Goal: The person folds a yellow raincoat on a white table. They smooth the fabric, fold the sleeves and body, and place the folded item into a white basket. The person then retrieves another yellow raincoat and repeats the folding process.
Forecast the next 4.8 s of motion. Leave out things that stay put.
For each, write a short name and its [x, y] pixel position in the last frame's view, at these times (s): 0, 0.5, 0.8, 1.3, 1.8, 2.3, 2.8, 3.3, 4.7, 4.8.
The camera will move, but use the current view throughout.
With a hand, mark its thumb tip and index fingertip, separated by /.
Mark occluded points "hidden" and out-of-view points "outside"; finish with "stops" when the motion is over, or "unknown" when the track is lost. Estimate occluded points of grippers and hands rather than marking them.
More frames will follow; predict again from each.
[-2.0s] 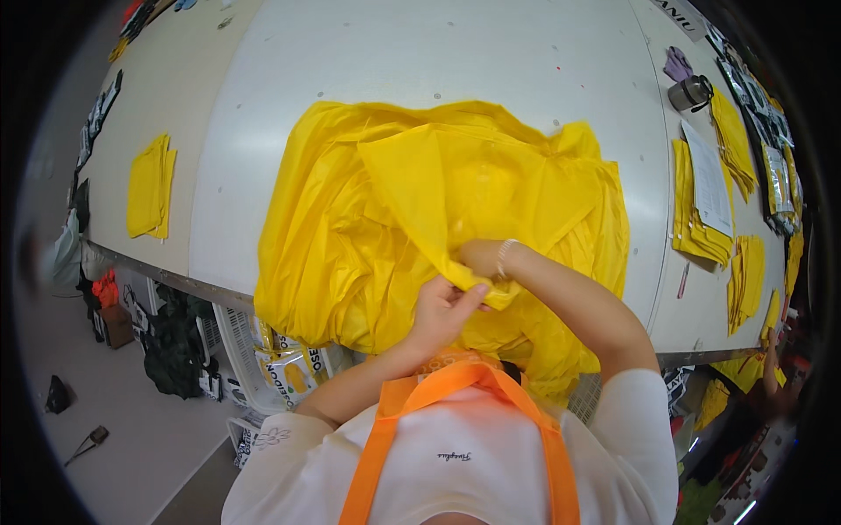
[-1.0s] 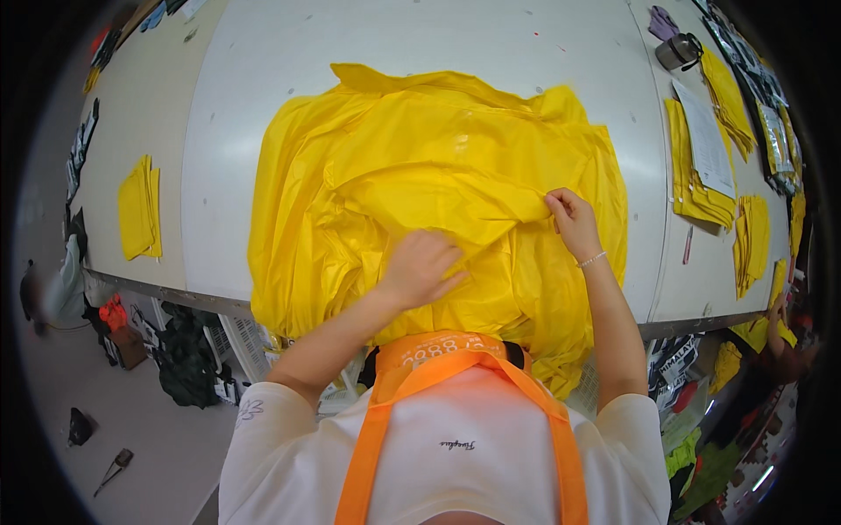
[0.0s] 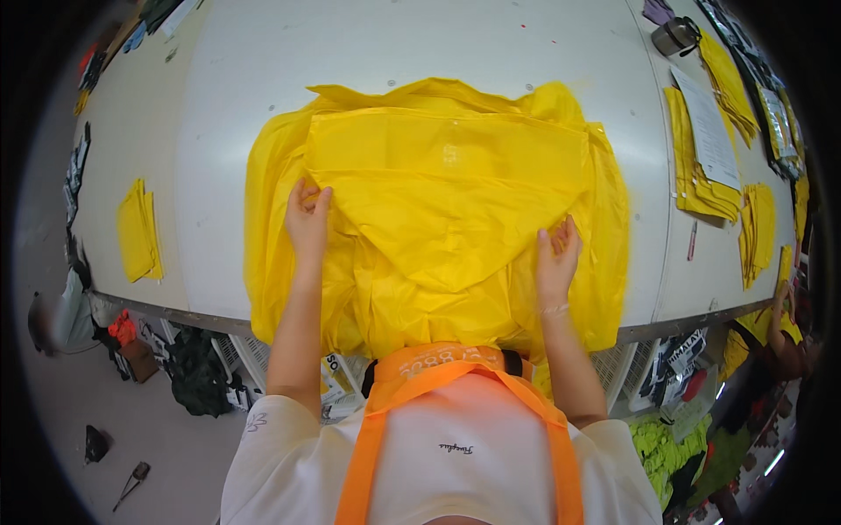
left hand: [326, 186]/[307, 176] [443, 202]/[459, 179] [445, 207]/[457, 190] [454, 197]/[459, 185] [453, 244]/[459, 219] [433, 232]/[448, 220] [443, 209]/[439, 191] [434, 188]/[440, 170] [421, 81]/[418, 77] [417, 76]/[417, 72]
right hand: [538, 232]/[555, 216] [467, 218]/[462, 191] [471, 272]/[464, 246] [459, 268]/[467, 258] [465, 209]/[474, 212] [481, 142]/[486, 133] [461, 204]/[464, 194] [458, 187]/[465, 180] [459, 128]/[471, 125] [459, 123]/[472, 122]

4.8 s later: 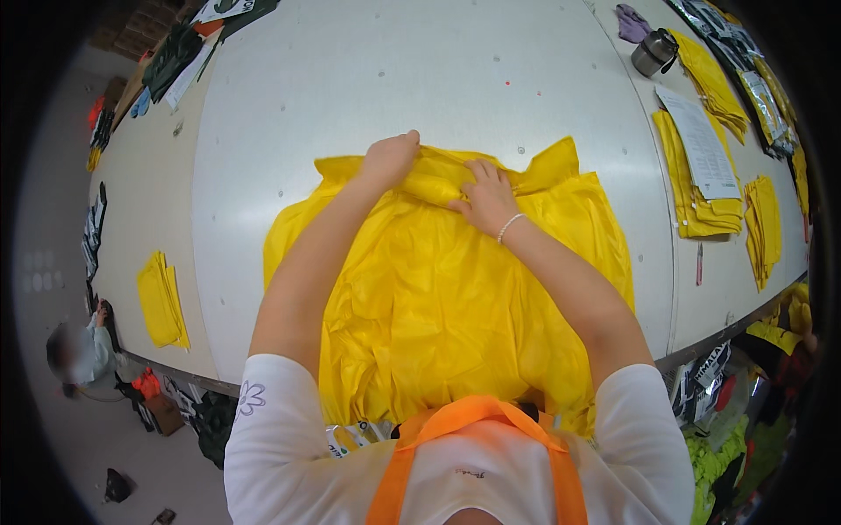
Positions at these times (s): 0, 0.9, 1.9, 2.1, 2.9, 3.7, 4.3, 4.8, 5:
yellow raincoat: [449, 282] [447, 276] [461, 275] [463, 276] [477, 281] [450, 292] [429, 334] [430, 338] [434, 339]
pink thread snips: [699, 264] [699, 264] [699, 264] [699, 264] [699, 264] [674, 235] [389, 244] [388, 264] [367, 271]
left hand: [409, 154]/[408, 149] [489, 196]/[482, 169] [517, 171]/[503, 172] [525, 166]/[511, 170] [349, 180]/[319, 169] [336, 193]/[336, 191] [361, 222]/[372, 216] [347, 234]/[364, 228] [363, 245]/[371, 235]
right hand: [455, 198]/[467, 193] [507, 169]/[529, 165] [523, 174]/[522, 162] [524, 171]/[527, 155] [629, 199]/[633, 189] [679, 232]/[665, 236] [380, 223]/[372, 198] [394, 251]/[413, 218] [384, 257]/[401, 234]

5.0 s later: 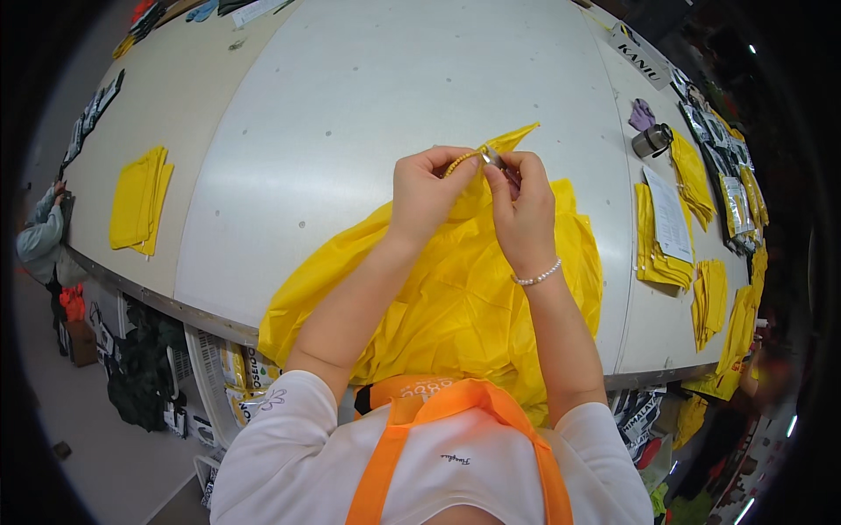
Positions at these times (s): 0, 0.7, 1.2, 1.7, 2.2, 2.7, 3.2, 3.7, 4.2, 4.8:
yellow raincoat: [447, 289] [454, 290] [456, 291] [460, 294] [461, 295] [462, 294] [470, 293] stops
pink thread snips: [498, 163] [522, 202] [553, 203] [542, 214] [586, 166] [566, 182] [597, 211] [594, 215] [589, 216] [601, 209]
left hand: [472, 160]/[474, 159] [484, 187]/[482, 178] [488, 194]/[490, 188] [490, 203]/[498, 196] [482, 211]/[489, 204] [513, 193]/[519, 187] [517, 201]/[526, 197] [520, 205]/[530, 203] [518, 206]/[528, 206] [521, 198]/[526, 199]
right hand: [489, 171]/[501, 164] [501, 192]/[508, 180] [537, 188]/[541, 187] [527, 204]/[544, 201] [542, 159]/[537, 170] [536, 173]/[541, 177] [570, 207]/[572, 209] [565, 210]/[572, 209] [564, 214]/[569, 213] [555, 199]/[559, 199]

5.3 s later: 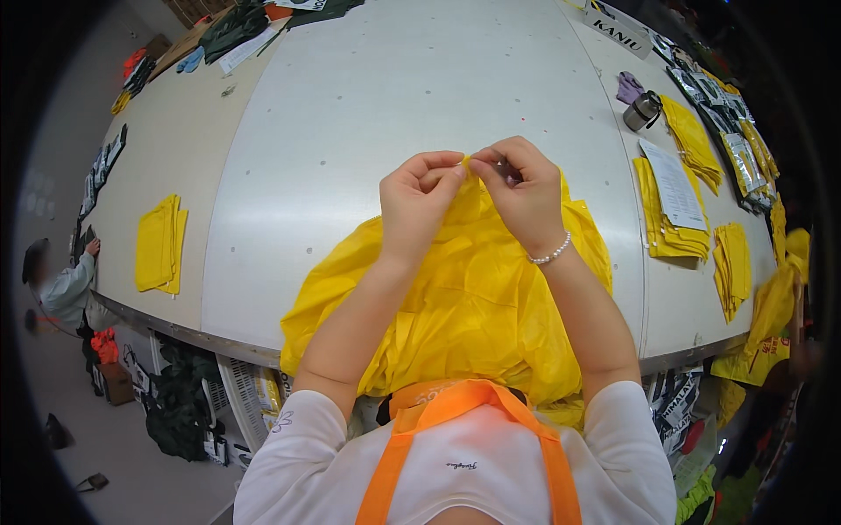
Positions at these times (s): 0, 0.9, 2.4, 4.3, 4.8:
yellow raincoat: [453, 291] [453, 291] [459, 287] hidden [382, 250]
pink thread snips: [506, 171] [492, 163] [660, 284] stops
left hand: [459, 169]/[455, 161] [457, 158]/[454, 152] [535, 267]/[532, 259] unknown
right hand: [481, 165]/[483, 158] [485, 169]/[494, 159] [562, 308]/[553, 303] unknown

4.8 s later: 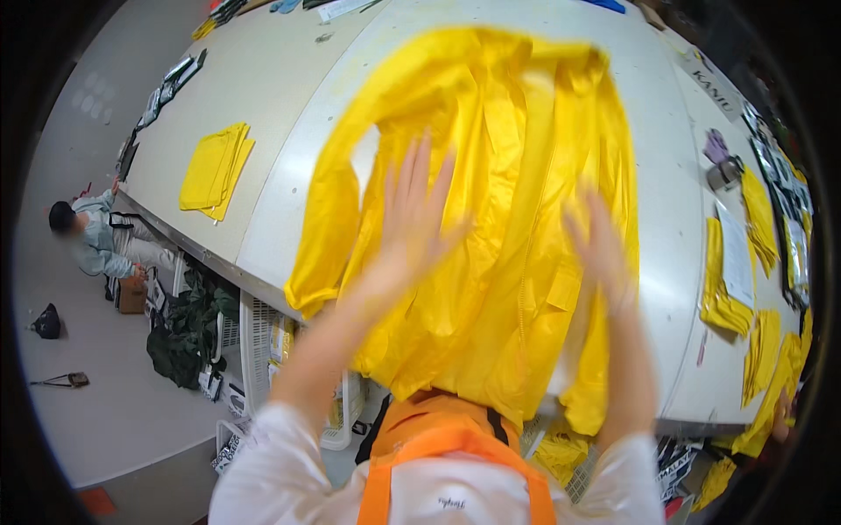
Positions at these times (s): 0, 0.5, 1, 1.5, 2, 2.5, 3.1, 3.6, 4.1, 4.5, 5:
yellow raincoat: [480, 217] [470, 217] [462, 236] [477, 234] [481, 253] [483, 266] [493, 263] [492, 247] [504, 243] [505, 248] [502, 252]
left hand: [450, 213]/[422, 153] [442, 274]/[431, 239] [434, 247]/[428, 223] [433, 304]/[420, 306] [441, 347]/[433, 369] [445, 306]/[443, 318] [450, 342]/[440, 345] [445, 354]/[444, 348] [462, 364]/[470, 361] [455, 367]/[460, 361] [501, 311]/[508, 307]
right hand: [578, 208]/[595, 174] [536, 305]/[553, 278] [425, 300]/[441, 305] [432, 316]/[441, 311] [453, 340]/[449, 322] [449, 366]/[447, 354] [463, 333]/[458, 338] [464, 322]/[465, 335] [457, 290]/[458, 269] [580, 313]/[587, 306] [503, 348]/[512, 338]

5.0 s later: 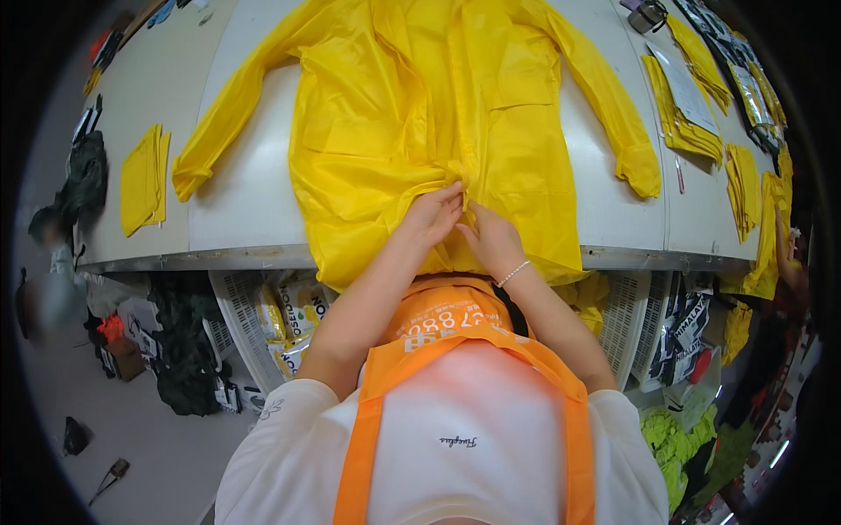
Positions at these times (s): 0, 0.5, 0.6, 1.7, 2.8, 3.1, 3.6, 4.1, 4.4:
yellow raincoat: [434, 125] [434, 121] [434, 119] [435, 135] [437, 137] [431, 129] [422, 150] [422, 165] [426, 162]
left hand: [454, 183]/[460, 178] [463, 184]/[473, 185] [465, 183]/[476, 186] [457, 199]/[462, 201] [459, 206]/[461, 213] [453, 229]/[456, 234] [447, 311]/[434, 298] [442, 317]/[437, 310] [435, 312]/[441, 307]
right hand: [469, 218]/[475, 207] [475, 191]/[477, 195] [476, 191]/[479, 197] [476, 213]/[478, 216] [476, 213]/[475, 214] [467, 231]/[470, 227] [463, 194]/[465, 188] [428, 142]/[443, 149] [411, 84]/[427, 94]

